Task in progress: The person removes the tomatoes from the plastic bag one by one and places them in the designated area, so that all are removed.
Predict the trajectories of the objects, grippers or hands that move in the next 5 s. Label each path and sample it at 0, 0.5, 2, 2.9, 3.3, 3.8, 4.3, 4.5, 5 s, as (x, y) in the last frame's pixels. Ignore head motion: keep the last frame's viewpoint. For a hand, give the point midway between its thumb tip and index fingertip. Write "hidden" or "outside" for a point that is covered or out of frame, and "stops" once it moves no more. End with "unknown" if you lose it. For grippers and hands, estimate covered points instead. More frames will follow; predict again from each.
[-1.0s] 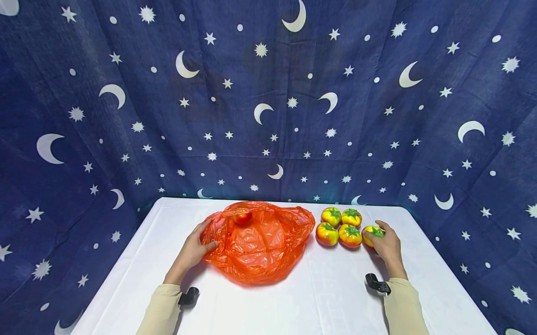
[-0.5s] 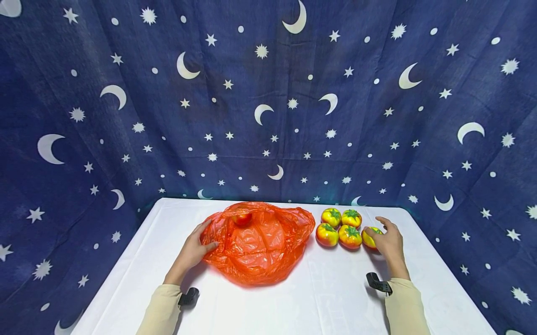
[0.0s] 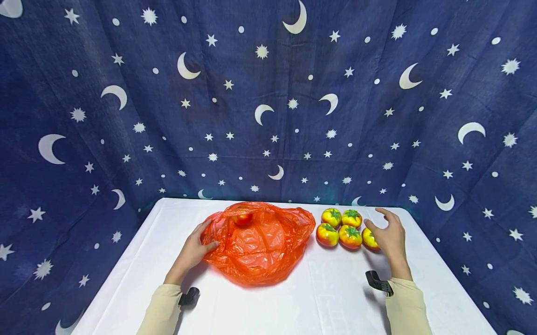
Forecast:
right hand: (376, 215) (360, 211) (269, 224) (247, 221) (244, 221) (242, 222) (239, 225) stops

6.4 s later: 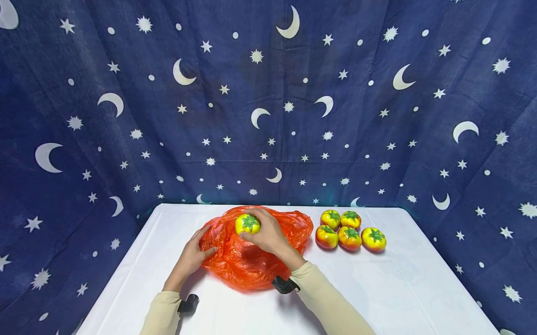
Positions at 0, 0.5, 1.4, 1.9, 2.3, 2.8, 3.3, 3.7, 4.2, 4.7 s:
yellow-red tomato with green top: (248, 225) (258, 227) (277, 230) (290, 231) (299, 237) (311, 241) (322, 248) (325, 254) stops
right hand: (242, 224) (253, 227) (273, 229) (285, 230) (296, 236) (309, 241) (319, 247) (322, 252) (326, 257) (326, 256)

